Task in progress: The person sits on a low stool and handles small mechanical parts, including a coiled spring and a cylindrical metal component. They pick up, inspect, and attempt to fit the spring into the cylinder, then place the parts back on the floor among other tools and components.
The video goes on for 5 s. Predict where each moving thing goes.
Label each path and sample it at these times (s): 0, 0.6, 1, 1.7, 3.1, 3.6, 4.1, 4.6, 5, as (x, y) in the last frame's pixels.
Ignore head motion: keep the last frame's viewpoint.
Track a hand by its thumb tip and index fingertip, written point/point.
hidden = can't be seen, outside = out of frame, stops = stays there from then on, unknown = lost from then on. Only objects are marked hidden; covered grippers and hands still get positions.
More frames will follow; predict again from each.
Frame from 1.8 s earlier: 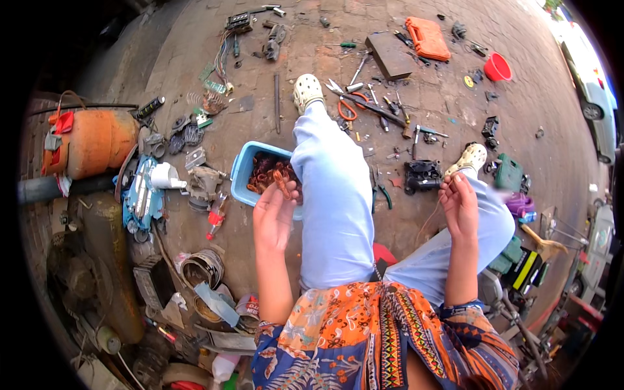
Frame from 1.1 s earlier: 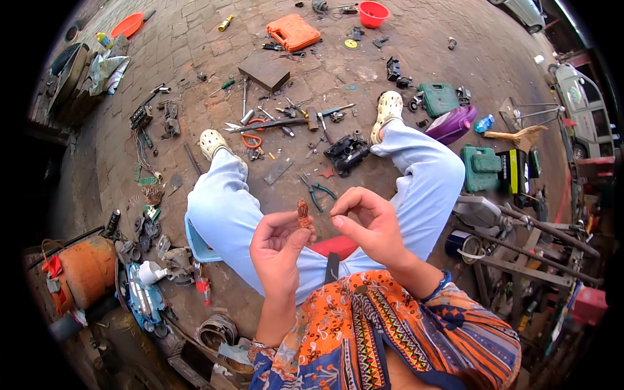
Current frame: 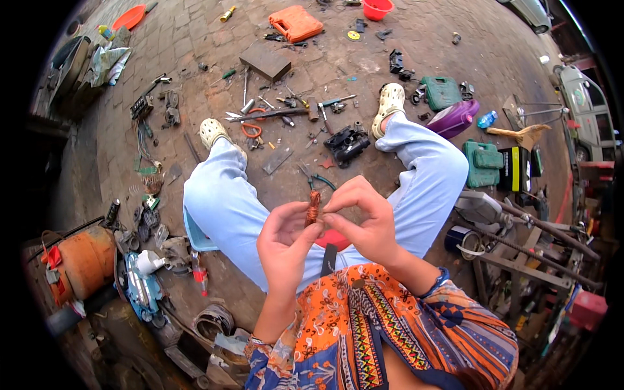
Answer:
copper wire bundle: (313, 208) (319, 202) (318, 203) (310, 198) (317, 192) (317, 189) (319, 198) (339, 208) (344, 201)
left hand: (318, 226)/(306, 205) (313, 224)/(304, 204) (310, 221)/(302, 205) (305, 219)/(296, 206) (306, 210)/(301, 197) (301, 206)/(296, 195) (297, 206)/(300, 195) (313, 210)/(319, 203) (327, 216)/(321, 203)
right hand: (331, 217)/(332, 210) (327, 219)/(330, 209) (329, 218)/(331, 210) (325, 215)/(324, 207) (331, 211)/(331, 199) (319, 206)/(330, 202) (317, 219)/(325, 194) (327, 219)/(329, 201) (337, 214)/(335, 196)

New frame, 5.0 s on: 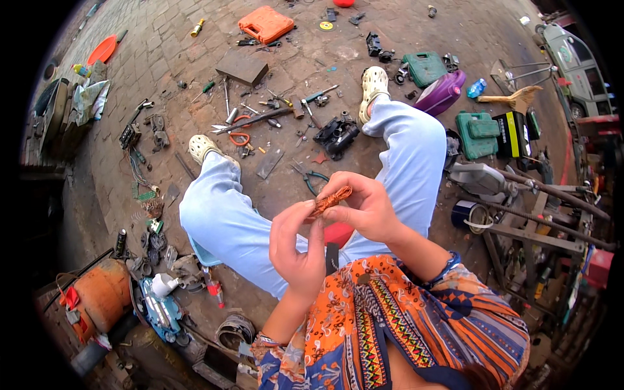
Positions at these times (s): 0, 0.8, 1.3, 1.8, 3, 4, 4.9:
copper wire bundle: (331, 200) (319, 197) (320, 193) (321, 194) (320, 192) (330, 195) (341, 204)
left hand: (318, 217)/(308, 206) (310, 217)/(303, 217) (315, 212)/(306, 211) (313, 213)/(306, 212) (305, 208)/(297, 202) (309, 212)/(306, 197) (321, 215)/(323, 198)
right hand: (327, 215)/(322, 197) (328, 212)/(334, 171) (327, 215)/(337, 195) (324, 218)/(332, 207) (319, 211)/(335, 189) (329, 207)/(327, 186) (326, 221)/(341, 192)

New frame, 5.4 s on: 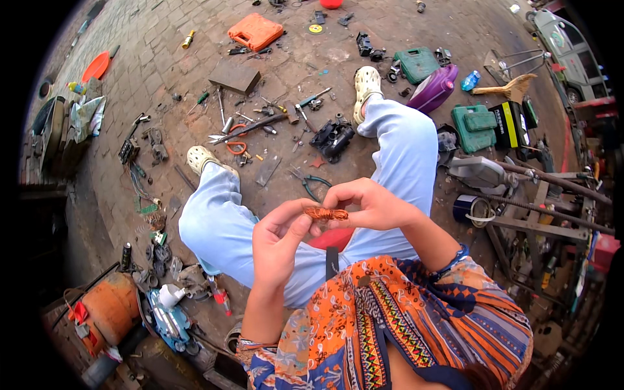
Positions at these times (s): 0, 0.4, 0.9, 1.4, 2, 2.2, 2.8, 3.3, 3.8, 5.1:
copper wire bundle: (327, 214) (326, 220) (303, 196) (303, 184) (305, 181) (304, 183) (316, 184) (314, 179) (324, 201) (314, 190)
left hand: (309, 218)/(314, 203) (309, 225)/(313, 211) (297, 206)/(294, 192) (290, 199)/(284, 185) (290, 196)/(286, 186) (289, 195)/(285, 186) (297, 197)/(293, 185) (303, 195)/(298, 179) (309, 203)/(313, 191) (297, 205)/(293, 191)
right hand: (332, 227)/(329, 215) (334, 209)/(337, 200) (320, 201)/(324, 195) (319, 205)/(316, 199) (321, 210)/(322, 202) (319, 209)/(320, 201) (323, 192)/(329, 187) (323, 195)/(325, 189) (328, 197)/(327, 190) (324, 210)/(312, 199)

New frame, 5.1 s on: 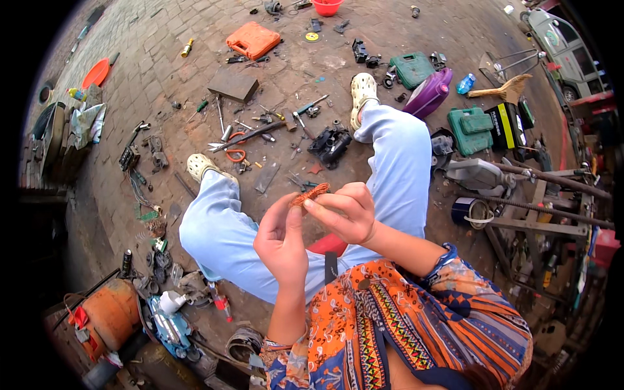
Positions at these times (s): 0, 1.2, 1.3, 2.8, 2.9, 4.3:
copper wire bundle: (311, 194) (304, 204) (304, 202) (304, 201) (304, 202) (312, 208)
left hand: (295, 208)/(291, 196) (301, 210)/(299, 204) (300, 207)/(298, 202) (300, 209)/(294, 193) (300, 209)/(293, 193) (306, 218)/(305, 203)

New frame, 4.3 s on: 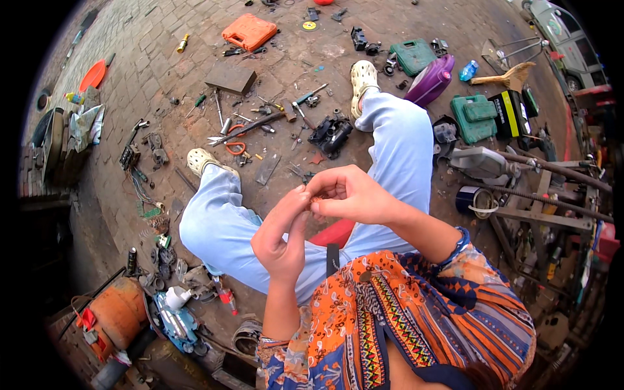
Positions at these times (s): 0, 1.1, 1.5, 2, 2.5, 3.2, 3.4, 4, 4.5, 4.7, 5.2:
copper wire bundle: (310, 202) (304, 187) (225, 242) hidden hidden hidden hidden hidden hidden hidden hidden
blue plastic bin of copper scrap: (214, 269) (214, 269) (214, 269) (214, 269) (222, 249) (220, 278) (223, 274) (231, 274) (226, 271) stops
left hand: (304, 212)/(302, 197) (304, 194)/(300, 181) (223, 247)/(213, 235) (247, 251)/(238, 268) (270, 247)/(268, 247) (266, 272)/(262, 273) (266, 267)/(262, 268) (270, 273)/(263, 276) (244, 288)/(238, 287) (218, 284)/(214, 284) (130, 247)/(131, 243)
right hand: (313, 209)/(304, 200) (310, 189)/(302, 183) (253, 217)/(245, 196) (248, 370)/(231, 368) outside outside outside outside (359, 257)/(349, 250) (387, 195)/(385, 180) (363, 140)/(363, 132)

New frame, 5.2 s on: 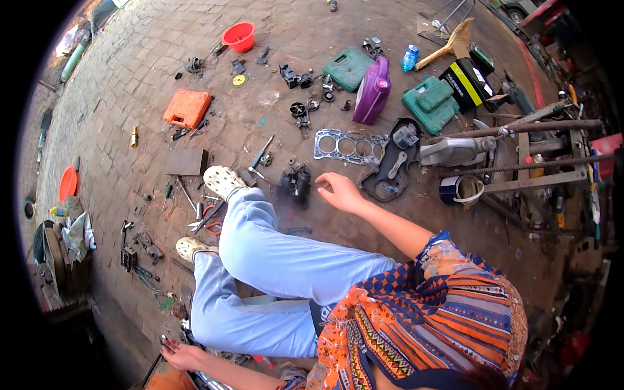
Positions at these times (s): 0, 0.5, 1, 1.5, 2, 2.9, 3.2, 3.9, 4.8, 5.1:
coiled metal spring: (304, 130) (304, 130) (301, 133) (291, 153) (236, 243) outside outside (335, 270) (299, 144) (287, 146)
curved gray metal piece: hidden hidden hidden (298, 150) (251, 240) (292, 348) (258, 355) (309, 276) (237, 212) (235, 202)
left hand: (161, 348)/(160, 343) (152, 309)/(153, 299) (157, 331)/(159, 318) (166, 300)/(165, 292) (260, 265)/(226, 241) (296, 348)/(279, 350) (257, 363)/(240, 339) (315, 285)/(302, 260) (239, 213)/(232, 209) (240, 201)/(232, 201)
right hand: (321, 190)/(319, 182) (309, 150)/(311, 141) (307, 141)/(310, 136) (303, 148)/(300, 149) (269, 248)/(251, 215) (303, 367)/(301, 342) (310, 366)/(297, 347) (316, 276)/(315, 265) (297, 155)/(300, 152) (287, 158)/(292, 151)

